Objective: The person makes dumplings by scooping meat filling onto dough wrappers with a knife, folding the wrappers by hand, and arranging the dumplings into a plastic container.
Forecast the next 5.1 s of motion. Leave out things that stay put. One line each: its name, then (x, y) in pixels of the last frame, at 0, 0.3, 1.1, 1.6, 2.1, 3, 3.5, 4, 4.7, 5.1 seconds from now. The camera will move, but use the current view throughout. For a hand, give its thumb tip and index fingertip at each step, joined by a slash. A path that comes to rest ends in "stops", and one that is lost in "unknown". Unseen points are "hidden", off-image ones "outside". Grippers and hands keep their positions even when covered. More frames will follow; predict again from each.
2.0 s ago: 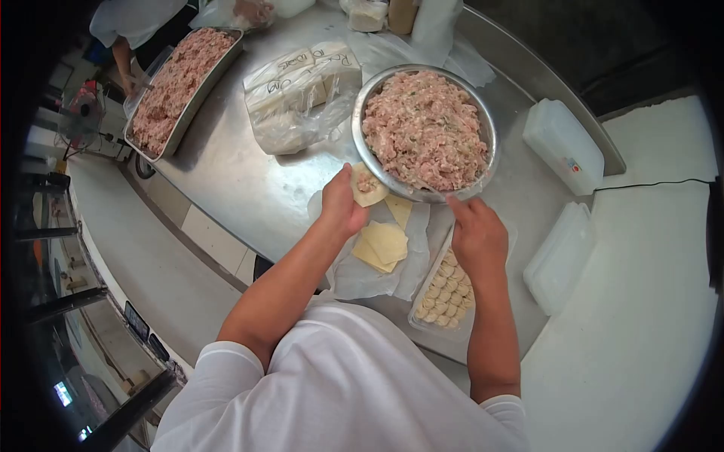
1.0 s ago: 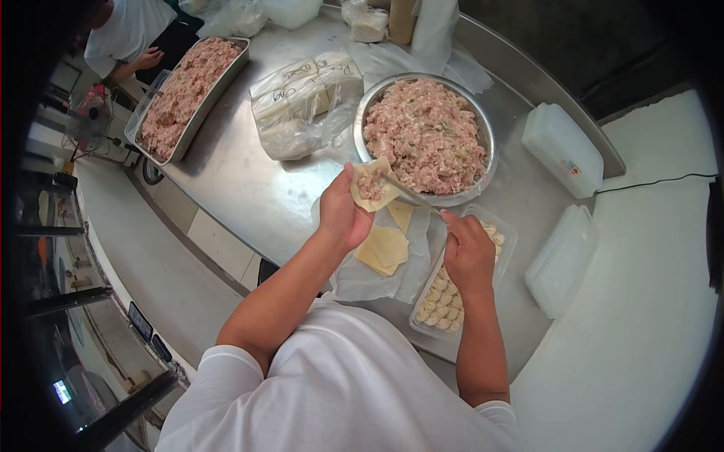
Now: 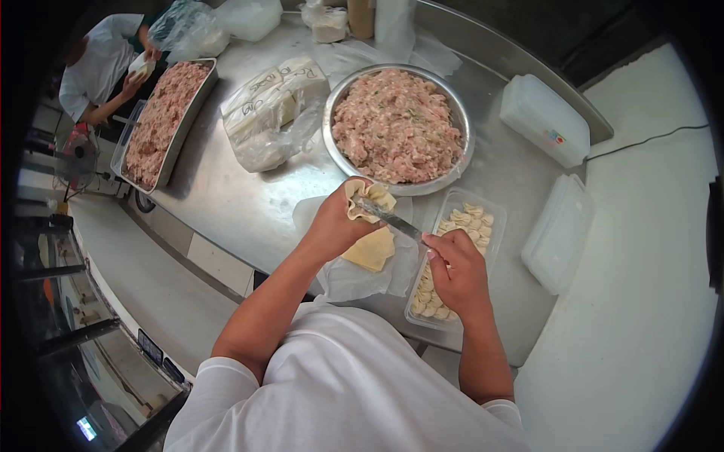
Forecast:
metal knife: (398, 224) (458, 253) (515, 260) (499, 270) (499, 268) (401, 163) (403, 179) (384, 215) (390, 162) (401, 176)
dumpling wrapper: (368, 201) (385, 215) (454, 243) (472, 219) (468, 220) hidden hidden hidden hidden hidden
dumpling wrapper: (372, 247) (372, 247) (372, 247) (372, 247) (372, 247) (375, 243) (351, 222) (342, 205) (336, 201) (343, 201)
left hand: (380, 213)/(375, 182) (399, 225)/(393, 213) (452, 248)/(464, 243) (457, 227)/(469, 218) (453, 228)/(458, 223) (384, 250)/(387, 240) (338, 202)/(347, 199) (329, 184)/(349, 181) (319, 183)/(336, 181) (326, 181)/(344, 180)
right hand: (435, 252)/(426, 234) (471, 265)/(471, 250) (478, 272)/(485, 262) (483, 281)/(487, 278) (483, 281)/(487, 279) (430, 180)/(426, 182) (435, 187)/(423, 178) (420, 226)/(408, 216) (430, 174)/(422, 170) (440, 184)/(429, 180)

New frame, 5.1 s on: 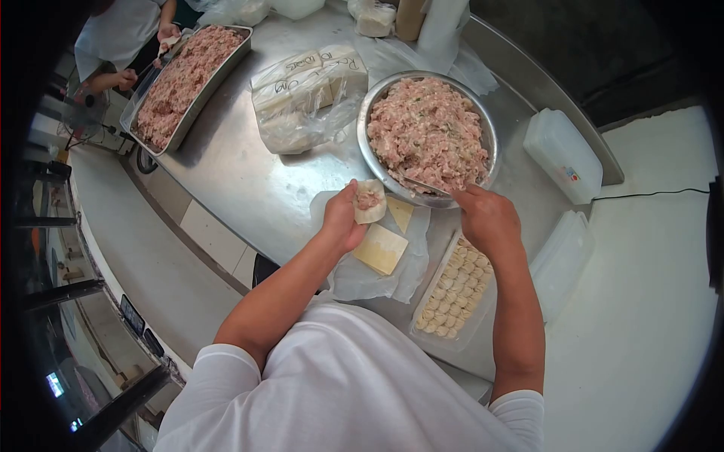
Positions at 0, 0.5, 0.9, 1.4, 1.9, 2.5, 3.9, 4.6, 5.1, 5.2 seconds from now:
metal knife: (432, 188) (405, 231) (420, 242) (472, 264) (509, 287) (506, 286) (508, 248) (418, 175) (470, 196) (484, 202)
dumpling wrapper: (369, 201) (378, 209) (387, 212) (430, 239) (478, 291) (486, 236) hidden hidden hidden hidden
dumpling wrapper: (380, 249) (380, 249) (380, 249) (380, 249) (380, 249) (380, 249) (396, 254) (359, 184) (411, 224) (408, 229)
left hand: (353, 178)/(371, 179) (361, 182)/(384, 183) (397, 225)/(399, 200) (450, 246)/(442, 248) (475, 293)/(487, 284) (478, 236)/(485, 234) (401, 265)/(413, 255) (352, 162)/(355, 161) (410, 198)/(413, 199) (406, 200)/(412, 201)
right hand: (468, 203)/(458, 197) (438, 254)/(430, 241) (453, 272)/(447, 257) (444, 285)/(447, 282) (484, 290)/(482, 281) (492, 296)/(496, 294) (505, 281)/(510, 269) (450, 198)/(445, 190) (502, 216)/(494, 206) (509, 224)/(499, 209)

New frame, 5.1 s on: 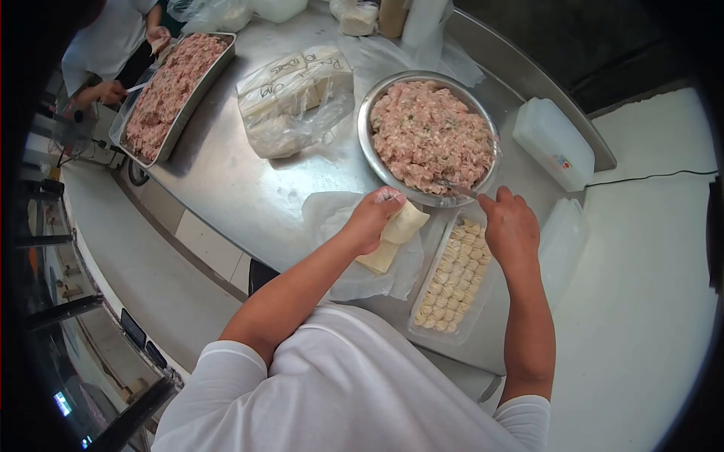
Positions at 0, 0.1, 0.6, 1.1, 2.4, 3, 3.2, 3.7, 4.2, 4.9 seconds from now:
metal knife: (462, 190) (476, 195) (434, 196) (448, 224) (412, 230) (428, 233) (429, 263) (488, 271) (499, 282) (490, 287)
dumpling wrapper: (404, 221) (400, 226) (380, 205) (377, 204) (378, 205) (390, 205) (398, 236) (453, 259) (453, 267) (464, 231)
left hand: (401, 195)/(404, 196) (398, 197)/(404, 199) (366, 183)/(381, 182) (360, 182)/(375, 182) (362, 183)/(380, 184) (395, 202)/(400, 191) (405, 247)/(412, 225) (479, 271)/(479, 253) (459, 267)/(474, 263) (467, 234)/(485, 230)
right hand: (495, 209)/(486, 199) (502, 216)/(491, 201) (468, 217)/(453, 201) (472, 240)/(456, 223) (445, 256)/(434, 241) (464, 271)/(459, 251) (461, 288)/(454, 274) (447, 285)/(444, 281) (475, 287)/(473, 276) (479, 293)/(480, 295)

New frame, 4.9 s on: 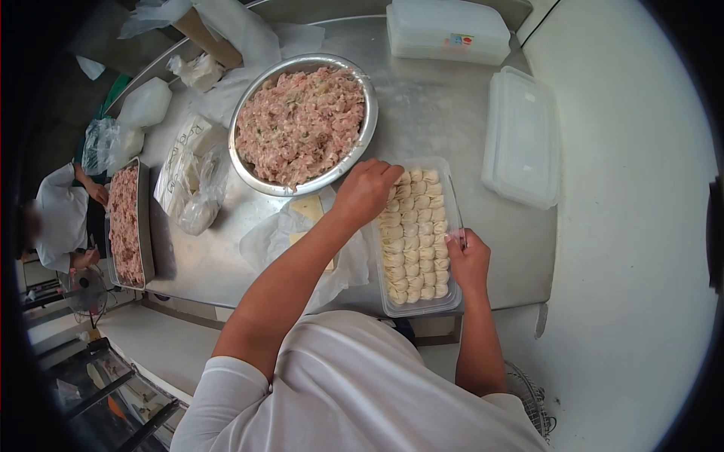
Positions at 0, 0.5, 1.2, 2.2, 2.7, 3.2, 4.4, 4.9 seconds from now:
metal knife: (458, 220) (461, 226) (461, 222) (285, 151) (299, 174) (307, 221) (320, 170) (289, 208)
dumpling wrapper: (300, 241) (300, 241) (300, 241) (305, 249) (270, 221) (279, 223) (250, 208) (253, 210)
left hand: (384, 185)/(400, 170) (380, 182)/(384, 178) (379, 185)/(385, 176) (317, 264)/(317, 255) (254, 212)/(266, 202) (264, 213)/(280, 201) (226, 206)/(238, 191) (230, 207)/(245, 189)
right hand: (448, 234)/(453, 235) (450, 234)/(456, 240) (449, 232)/(456, 241) (327, 153)/(314, 145) (338, 167)/(322, 164) (345, 221)/(327, 218) (366, 179)/(349, 172) (335, 214)/(317, 204)

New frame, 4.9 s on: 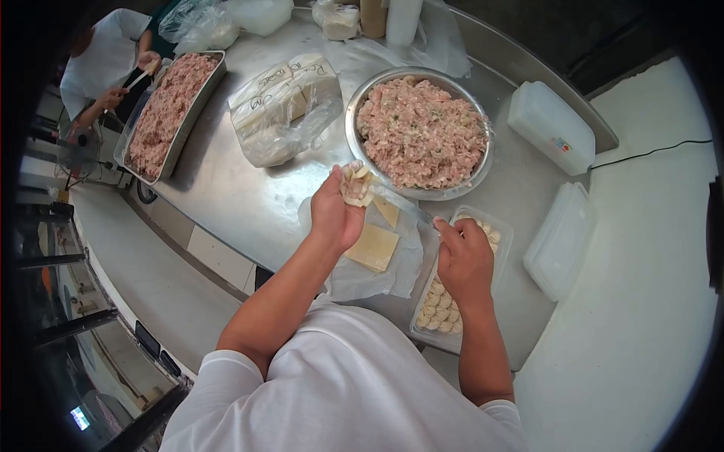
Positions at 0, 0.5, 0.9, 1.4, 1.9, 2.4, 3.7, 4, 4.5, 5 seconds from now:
metal knife: (407, 207) (423, 181) (409, 194) (407, 197) (421, 188) (407, 207) (469, 276) (481, 264) (459, 233) (453, 226)
dumpling wrapper: (358, 184) (354, 175) (367, 182) (363, 188) (364, 186) (366, 188) (412, 243) (439, 270) (412, 265) (382, 238)
left hand: (334, 166)/(357, 159) (321, 159)/(345, 151) (340, 160)/(365, 155) (339, 164)/(362, 161) (338, 161)/(364, 159) (340, 160)/(365, 159) (433, 256)/(423, 251) (459, 268)/(461, 259) (410, 274)/(420, 255) (384, 245)/(385, 234)
right hand: (446, 235)/(439, 219) (453, 209)/(445, 193) (446, 219)/(438, 205) (446, 220)/(439, 208) (461, 215)/(454, 204) (445, 225)/(439, 217) (461, 298)/(465, 296) (445, 282)/(436, 273) (426, 261)/(422, 253) (458, 254)/(459, 236)

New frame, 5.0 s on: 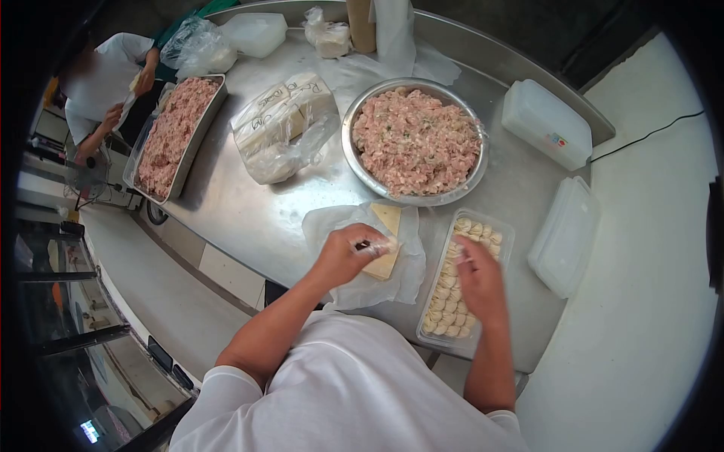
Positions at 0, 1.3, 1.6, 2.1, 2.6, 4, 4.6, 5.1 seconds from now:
metal knife: (450, 228) (495, 194) stops
clear plastic sheet: (354, 70) (354, 70) (354, 70) (376, 69) (316, 23) (474, 286) (474, 277) (480, 291)
left hand: (383, 251)/(384, 240) (340, 123)/(336, 116) (360, 40)/(356, 31) (381, 68)/(374, 64) (304, 42)/(292, 29) (463, 255)/(463, 257) (457, 271)/(459, 257) (457, 265)/(475, 250)
right hand: (457, 256)/(456, 238) (529, 263)/(536, 251) (510, 286)/(507, 282) (522, 280)/(511, 284) (545, 270)/(536, 273) (509, 266)/(507, 271) (499, 280)/(511, 261) (465, 293)/(473, 276)

